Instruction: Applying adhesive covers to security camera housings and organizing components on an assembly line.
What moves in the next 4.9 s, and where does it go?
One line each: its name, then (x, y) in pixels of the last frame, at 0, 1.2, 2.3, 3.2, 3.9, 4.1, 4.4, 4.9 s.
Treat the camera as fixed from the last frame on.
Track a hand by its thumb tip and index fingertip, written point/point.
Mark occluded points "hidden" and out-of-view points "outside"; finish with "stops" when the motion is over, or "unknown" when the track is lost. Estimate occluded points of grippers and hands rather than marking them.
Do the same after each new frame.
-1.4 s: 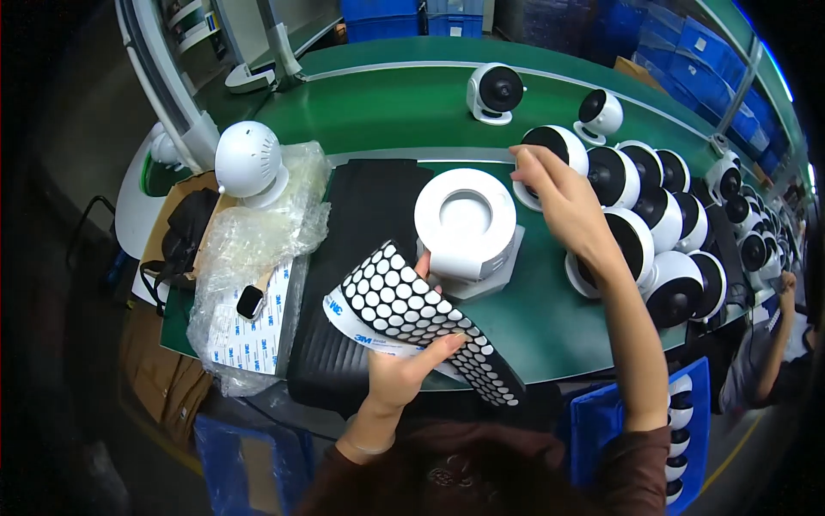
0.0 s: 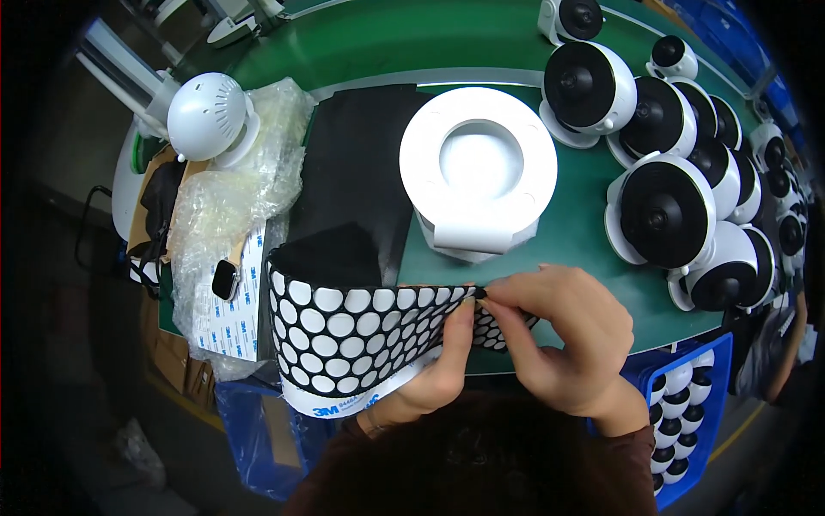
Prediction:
white round camera housing: (478, 168) (509, 189) (513, 191) (513, 191) (501, 192) stops
honeycomb adhesive pad sheet: (374, 329) (370, 304) (353, 322) (369, 343) (361, 333) (359, 335) (356, 330) (352, 335)
black round adhesive pad: (480, 293) (484, 220) (483, 236) stops
black round adhesive pad: hidden hidden hidden (517, 303) (565, 226) (562, 226) (558, 221) (556, 223)
left hand: (472, 318)/(461, 289) (464, 292)/(446, 238) (442, 327)/(434, 283) (479, 313)/(487, 310) (488, 318)/(491, 297) (487, 316)/(491, 294) (490, 315)/(489, 287) (466, 322)/(465, 306)
right hand: (510, 299)/(512, 291) (519, 227)/(520, 208) (531, 310)/(535, 280) (535, 325)/(541, 315) (584, 226)/(585, 221) (579, 227)/(582, 225) (572, 221)/(579, 219) (538, 329)/(545, 308)

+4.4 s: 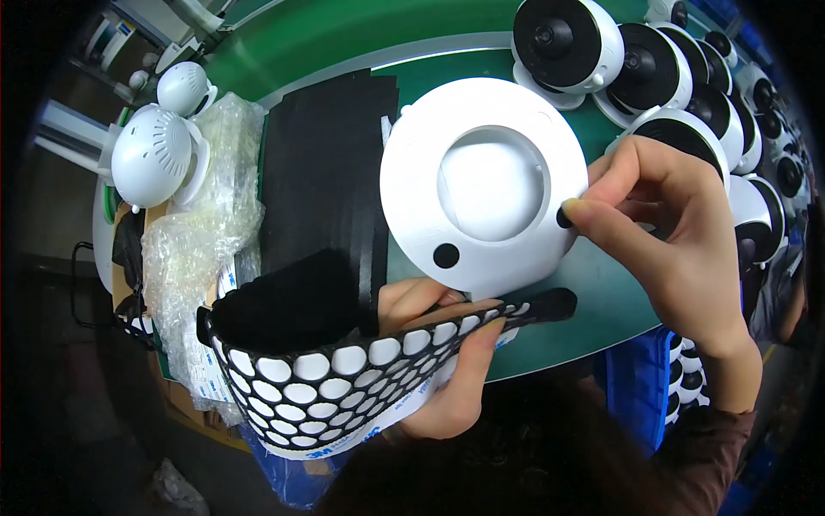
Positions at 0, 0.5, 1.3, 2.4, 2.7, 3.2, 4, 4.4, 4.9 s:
honeycomb adhesive pad sheet: (346, 374) (340, 390) (354, 368) (351, 352) (351, 350) (346, 351) (323, 383) (348, 379) (354, 361)
black round adhesive pad: hidden hidden (604, 154) (545, 130) stops
left hand: (494, 330)/(488, 299) (468, 346)/(463, 331) (469, 327)/(424, 282) (477, 318)/(448, 277) (474, 317)/(442, 274) (465, 317)/(438, 279) (445, 346)/(419, 312) (450, 356)/(337, 320) (429, 335)/(342, 285)
right hand: (581, 211)/(587, 207) (552, 346)/(561, 332) (626, 170)/(626, 152) (561, 125)/(565, 131) (563, 118)/(567, 127) (558, 119)/(560, 127) (551, 339)/(551, 314) (549, 320)/(561, 310) (545, 318)/(556, 307)

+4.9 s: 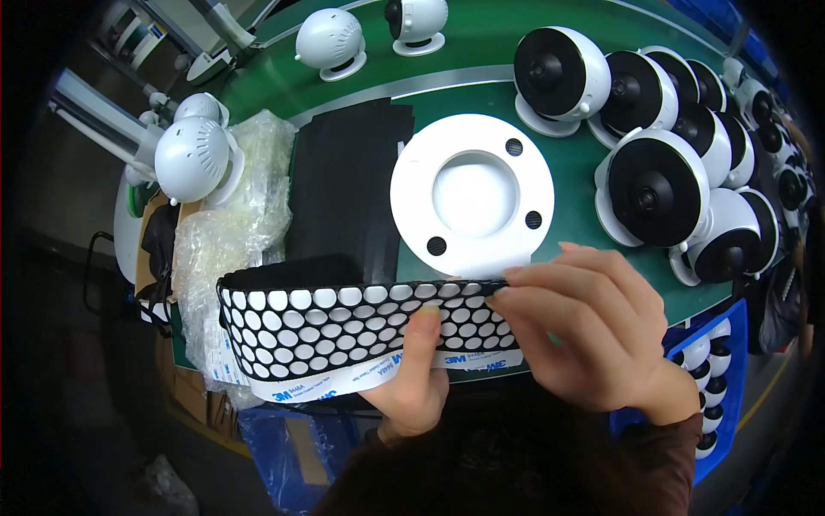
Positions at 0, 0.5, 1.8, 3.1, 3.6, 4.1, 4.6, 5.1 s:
white round camera housing: (472, 195) (472, 195) (472, 195) (467, 203) (473, 208) (474, 207) (457, 202) (475, 217)
honeycomb adhesive pad sheet: (358, 333) (361, 341) (347, 329) (338, 298) (341, 304) (339, 311) (337, 323) (341, 329)
black round adhesive pad: hidden (493, 288) (461, 192) (434, 176) (429, 187) (433, 197) (429, 201) (426, 203)
left hand: (423, 319)/(354, 276) (418, 330)/(356, 286) (434, 307)/(385, 271) (441, 290)/(411, 260) (436, 290)/(408, 262) (441, 300)/(417, 275) (437, 302)/(426, 274) (456, 318)/(454, 283)
right hand: (522, 306)/(524, 290) (523, 299)/(530, 281) (512, 182)/(517, 164) (461, 140)/(466, 135) (440, 184)/(435, 159) (469, 198)/(458, 181) (474, 206)/(452, 184) (462, 195)/(442, 182)

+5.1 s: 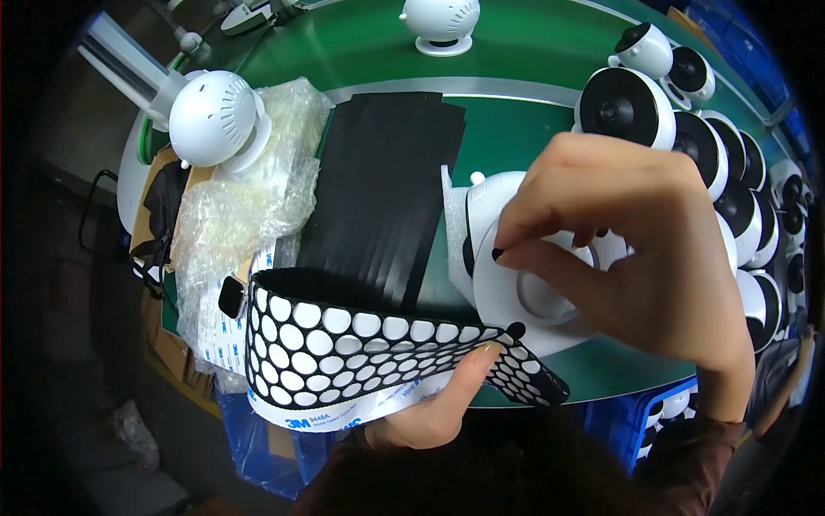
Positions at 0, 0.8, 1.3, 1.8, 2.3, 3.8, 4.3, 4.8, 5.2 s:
white round camera housing: (531, 266) (546, 263) (572, 264) (566, 261) (545, 267) (464, 17) (520, 24) stops
white round camera housing: (441, 21) (441, 21) (441, 21) (441, 21) (441, 21) (441, 21) outside (548, 157) (535, 248)
honeycomb adhesive pad sheet: (367, 357) (372, 356) (379, 352) (379, 353) (371, 353) (314, 376) (325, 359) (339, 306) (414, 291)
left hand: (491, 366)/(495, 329) (478, 358)/(455, 326) (492, 351)/(468, 324) (490, 359)/(460, 319) (488, 358)/(454, 306) (423, 360)/(442, 349) (425, 364)/(440, 349) (440, 330)/(389, 248) (496, 324)/(460, 265)
right hand: (535, 251)/(525, 239) (530, 258)/(520, 237) (544, 246)/(550, 237) (531, 235)/(532, 231) (525, 237)/(528, 236) (495, 67)/(492, 69) (331, 47)/outside (565, 65)/(521, 107) (565, 179)/(551, 157)

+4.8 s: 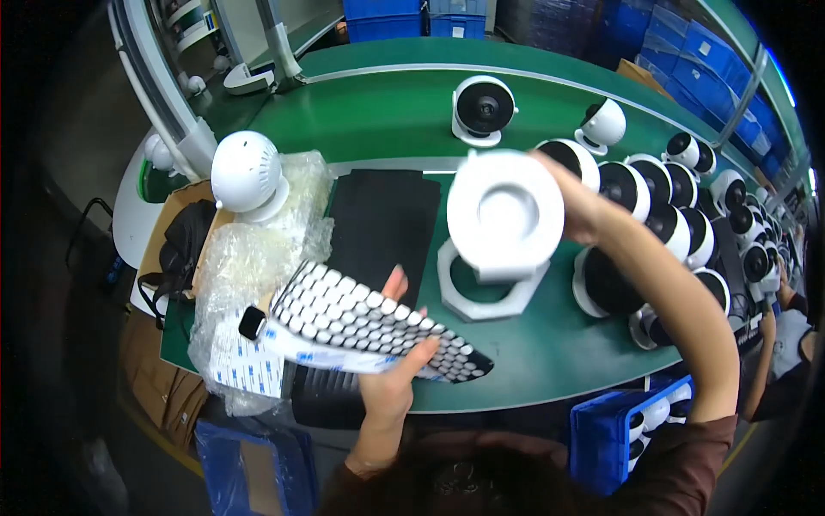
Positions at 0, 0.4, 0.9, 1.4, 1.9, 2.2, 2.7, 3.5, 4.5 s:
white round camera housing: (504, 213) (504, 277) (503, 287) (495, 283) stops
honeycomb adhesive pad sheet: (361, 325) (418, 313) (393, 340) (400, 347) (408, 363) (400, 378) (394, 381) (375, 326) (373, 325)
black round adhesive pad: hidden hidden hidden hidden (514, 358) (511, 357) (510, 363) (484, 328) (486, 326)
left hand: (438, 340)/(399, 283) (479, 333)/(450, 294) (459, 355)/(426, 311) (492, 407)/(461, 351) (504, 374)/(494, 355) (506, 377)/(505, 360) (499, 380)/(500, 363) (456, 361)/(435, 313) (450, 360)/(427, 314)
right hand: (516, 151)/(488, 182) (519, 229)/(511, 217) (524, 284)/(522, 240) (513, 374)/(512, 362) (527, 366)/(533, 355) (524, 364)/(530, 356) (520, 367)/(528, 361) (509, 322)/(507, 315) (520, 305)/(521, 295)

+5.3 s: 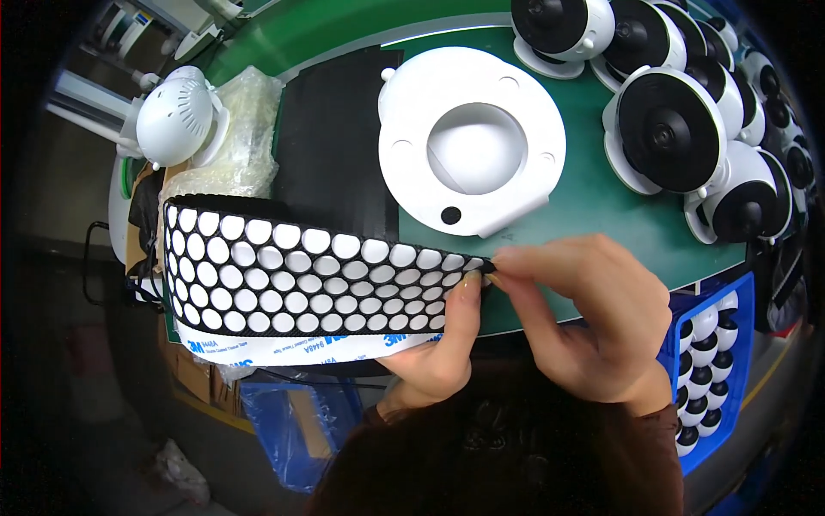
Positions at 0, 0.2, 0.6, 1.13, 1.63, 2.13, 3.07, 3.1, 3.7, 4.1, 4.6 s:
white round camera housing: (472, 142) (472, 142) (472, 142) (472, 142) (471, 137) (473, 136) (453, 139) stops
honeycomb adhesive pad sheet: (313, 284) (312, 283) (316, 289) (322, 280) (317, 262) (315, 259) (317, 278) (312, 282) (448, 272) (444, 255) (246, 282)
black round adhesive pad: hidden (490, 260) (492, 262) (499, 259) (557, 164) (548, 165) (533, 165) stops
left hand: (470, 292)/(353, 237) (465, 284)/(351, 235) (460, 281)/(380, 237) (470, 274)/(366, 227) (451, 263)/(384, 207) (454, 261)/(354, 210) (476, 337)/(427, 272) (488, 342)/(440, 276) (315, 287)/(310, 309) (323, 238)/(310, 238) (107, 227)/(104, 217)
right hand: (526, 275)/(525, 259) (527, 273)/(525, 253) (523, 269)/(527, 257) (531, 271)/(536, 256) (575, 162)/(574, 160) (569, 166)/(573, 158) (537, 250)/(512, 205) (492, 286)/(468, 235) (629, 292)/(622, 269) (624, 256)/(614, 241) (585, 297)/(571, 248)

